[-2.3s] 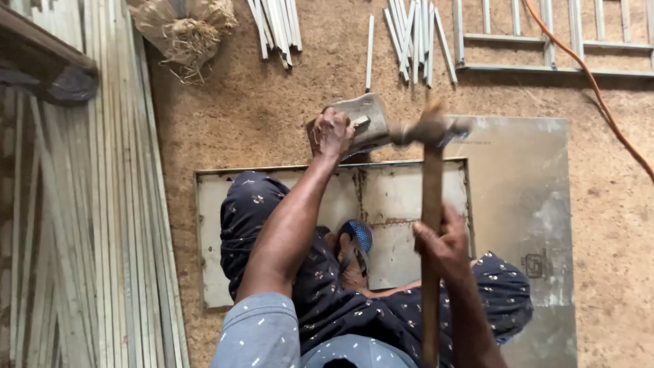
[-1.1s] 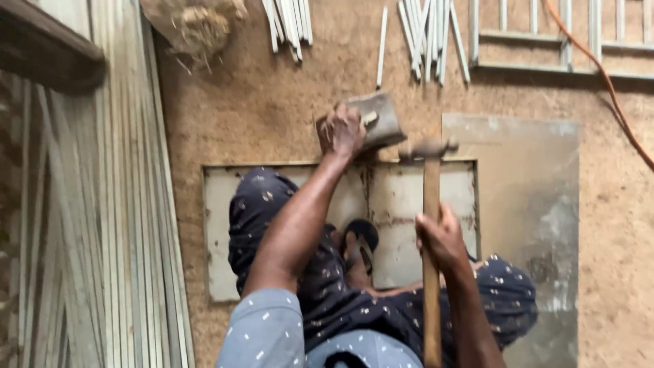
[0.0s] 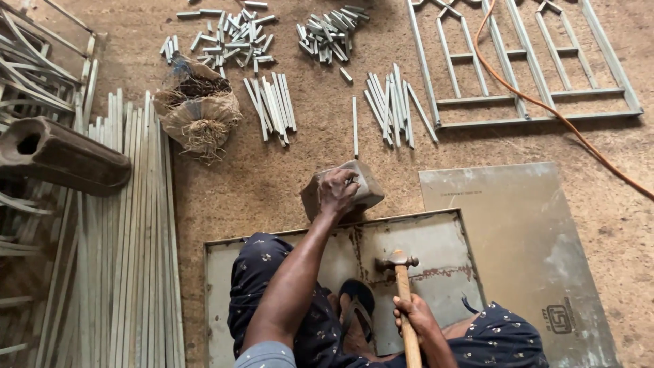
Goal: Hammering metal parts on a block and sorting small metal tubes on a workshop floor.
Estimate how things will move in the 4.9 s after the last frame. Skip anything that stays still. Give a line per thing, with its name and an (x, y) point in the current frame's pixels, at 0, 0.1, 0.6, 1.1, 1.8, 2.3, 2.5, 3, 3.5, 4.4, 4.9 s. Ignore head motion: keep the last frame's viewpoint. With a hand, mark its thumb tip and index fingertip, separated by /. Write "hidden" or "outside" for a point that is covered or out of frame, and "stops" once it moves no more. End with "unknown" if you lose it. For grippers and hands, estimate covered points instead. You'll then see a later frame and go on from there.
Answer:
ball-peen hammer with wooden handle: (406, 307) (405, 306) (406, 307) (407, 315) (410, 323) (408, 321) (408, 322) (409, 323) (406, 321) (383, 263) (440, 195)
short metal tube piece: (350, 180) (352, 179) (354, 179) (352, 180) (347, 187) stops
left hand: (359, 182)/(356, 176) (359, 181)/(355, 174) (359, 180)/(353, 174) (357, 180)/(352, 180) (349, 194)/(348, 187) (340, 182)/(339, 186) (339, 182)/(340, 185) (341, 189)/(335, 189) stops
right hand: (395, 298)/(400, 301) (395, 297)/(400, 300) (395, 294)/(400, 298) (395, 297)/(400, 301) (394, 292)/(400, 296) (392, 289)/(398, 294) (391, 289)/(398, 294) (392, 289)/(398, 294) (390, 291)/(395, 293) (368, 263)/(376, 251) (406, 213)/(425, 197)

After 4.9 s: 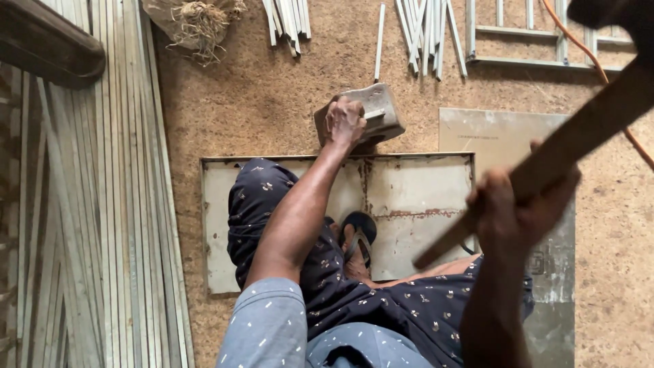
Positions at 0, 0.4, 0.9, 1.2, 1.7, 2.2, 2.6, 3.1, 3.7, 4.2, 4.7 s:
ball-peen hammer with wooden handle: (552, 153) (429, 201) (416, 253) (419, 247) (422, 246) (431, 278) (428, 274) (409, 217) (414, 229) (411, 224) (415, 237)
short metal tube piece: (373, 114) (371, 112) (375, 131) hidden hidden hidden hidden hidden hidden hidden hidden
short metal tube piece: hidden hidden hidden hidden hidden (293, 192) (292, 184) (297, 158) (481, 71) (452, 97) (419, 104)
left hand: (360, 108)/(355, 110) (359, 112)/(358, 109) (363, 133)/(362, 129) (320, 4)/outside (273, 183)/(266, 168) (286, 208)/(275, 196) (284, 191)/(286, 188) (294, 161)/(297, 152) (484, 86)/(482, 72) (454, 109)/(450, 106) (431, 108)/(427, 109)
right hand: (493, 169)/(525, 152) (414, 194)/(422, 179) (405, 235)/(408, 237) (410, 236)/(412, 237) (411, 235)/(413, 235) (409, 232)/(406, 222) (410, 226)/(404, 218) (401, 212)/(402, 214) (404, 220)/(408, 223) stops

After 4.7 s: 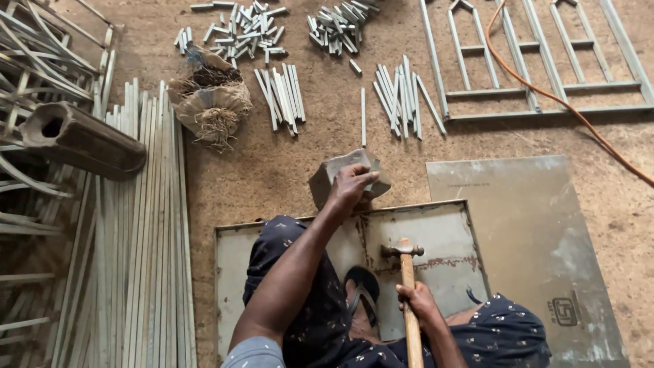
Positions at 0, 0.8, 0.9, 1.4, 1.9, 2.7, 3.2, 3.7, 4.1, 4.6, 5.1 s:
ball-peen hammer with wooden handle: (410, 302) (416, 307) (417, 311) (421, 327) (422, 324) (425, 328) (425, 330) (423, 333) (423, 334) (424, 335) (427, 217)
short metal tube piece: (368, 172) (373, 183) (373, 186) (351, 184) (361, 190) (359, 185) (362, 178) (364, 181) (368, 182) (368, 191) (371, 191)
left hand: (377, 173)/(377, 175) (376, 187)/(375, 190) (374, 189)/(372, 187) (346, 188)/(349, 186) (344, 183)/(345, 186) (356, 179)/(357, 180) (361, 179)/(363, 171) (363, 181)/(365, 176) (369, 185)/(369, 183) stops
right hand: (398, 286)/(404, 290) (403, 289)/(410, 294) (404, 290)/(410, 296) (404, 296)/(412, 301) (406, 295)/(410, 293) (408, 299)/(412, 296) (408, 300)/(412, 297) (405, 302)/(409, 299) (406, 303)/(410, 301) (405, 301)/(410, 302) (408, 226)/(425, 220)

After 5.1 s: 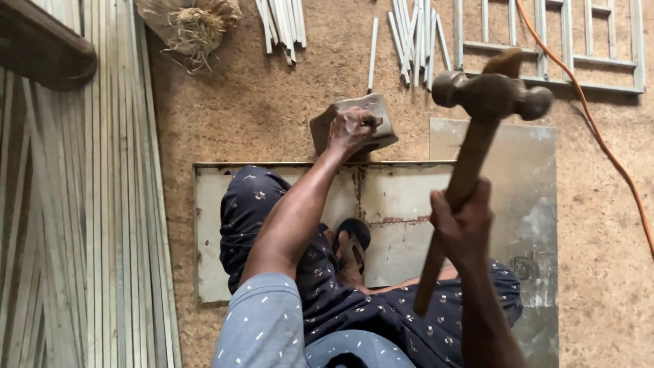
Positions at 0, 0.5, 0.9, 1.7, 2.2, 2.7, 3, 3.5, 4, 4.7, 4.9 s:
ball-peen hammer with wooden handle: (462, 184) (494, 149) (434, 199) (413, 263) (409, 277) (407, 280) (434, 234) (418, 202) (476, 162) (443, 152) (413, 179)
short metal tube piece: (374, 122) (374, 121) (372, 120) (373, 115) (359, 117) (358, 119) (365, 119) stops
left hand: (373, 119)/(374, 118) (377, 122)/(374, 118) (377, 119)/(372, 117) (371, 119)/(367, 112) (347, 115)/(348, 117) (335, 112)/(334, 110) (352, 116)/(351, 117) (356, 105)/(354, 116) (354, 113)/(355, 109) (351, 108)/(348, 100) (351, 117)/(350, 115)
right hand: (437, 192)/(457, 186) (454, 172)/(478, 163) (414, 190)/(429, 164) (397, 239)/(403, 233) (397, 245)/(401, 246) (395, 245)/(399, 245) (419, 225)/(429, 200) (403, 178)/(417, 157) (450, 179)/(468, 161) (421, 162)/(440, 140) (404, 169)/(421, 150)

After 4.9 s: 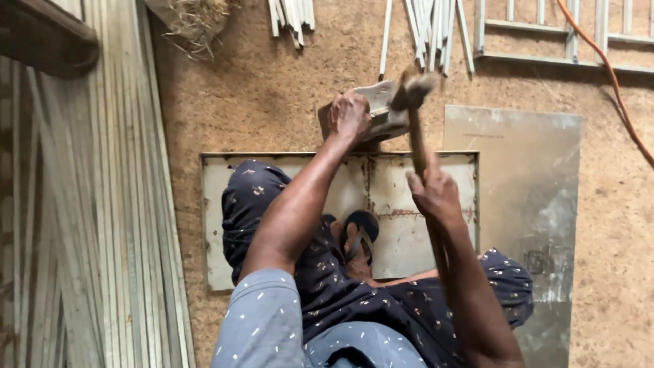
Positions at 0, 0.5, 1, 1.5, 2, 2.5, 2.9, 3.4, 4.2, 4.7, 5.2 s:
ball-peen hammer with wooden handle: (424, 179) (419, 264) (416, 267) (416, 270) (417, 270) (418, 270) (476, 219) (440, 201) (419, 263) (429, 274) (429, 274)
short metal tube piece: (376, 111) (375, 106) (371, 96) (381, 96) (369, 106) (376, 102) (379, 107) (388, 117) (395, 123) (419, 203) (401, 215)
left hand: (360, 109)/(359, 106) (360, 109)/(360, 103) (377, 91)/(365, 97) (381, 89)/(375, 90) (349, 86)/(354, 70) (355, 89)/(349, 97) (373, 104)/(362, 101) (375, 106)/(372, 96) (382, 105)/(378, 110) (414, 194)/(412, 189) (403, 128)/(405, 127)
right hand: (415, 168)/(433, 148) (407, 238)/(409, 234) (404, 237)/(407, 238) (405, 238)/(408, 239) (405, 238)/(409, 238) (405, 236)/(408, 237) (458, 223)/(474, 200) (423, 182)/(443, 156) (409, 231)/(419, 226) (418, 209)/(419, 197) (403, 225)/(401, 219)

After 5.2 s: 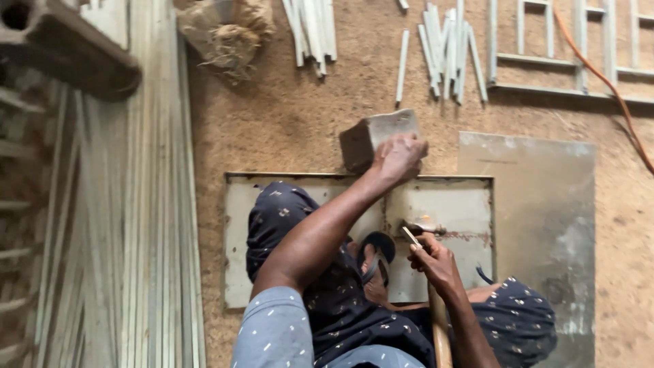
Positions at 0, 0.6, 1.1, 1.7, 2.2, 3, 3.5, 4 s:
ball-peen hammer with wooden handle: (436, 296) (436, 296) (436, 296) (436, 296) (436, 296) (436, 296) (434, 297) (479, 277)
short metal tube piece: (412, 237) (395, 247) (455, 103) hidden hidden hidden hidden hidden
small metal piece: hidden hidden (382, 97) (388, 104) (386, 111) (396, 122) (402, 129) (398, 128)
left hand: (413, 151)/(416, 150) (414, 157)/(421, 162) (384, 101)/(382, 92) (389, 104)/(389, 95) (385, 111)/(387, 106) (391, 123)/(396, 122) stops
right hand: (414, 247)/(412, 241) (399, 253)/(397, 252) (450, 132)/(443, 133) (409, 208)/(403, 209) (426, 245)/(423, 243) (418, 242)/(416, 239) (425, 256)/(438, 243) (488, 313)/(480, 273)

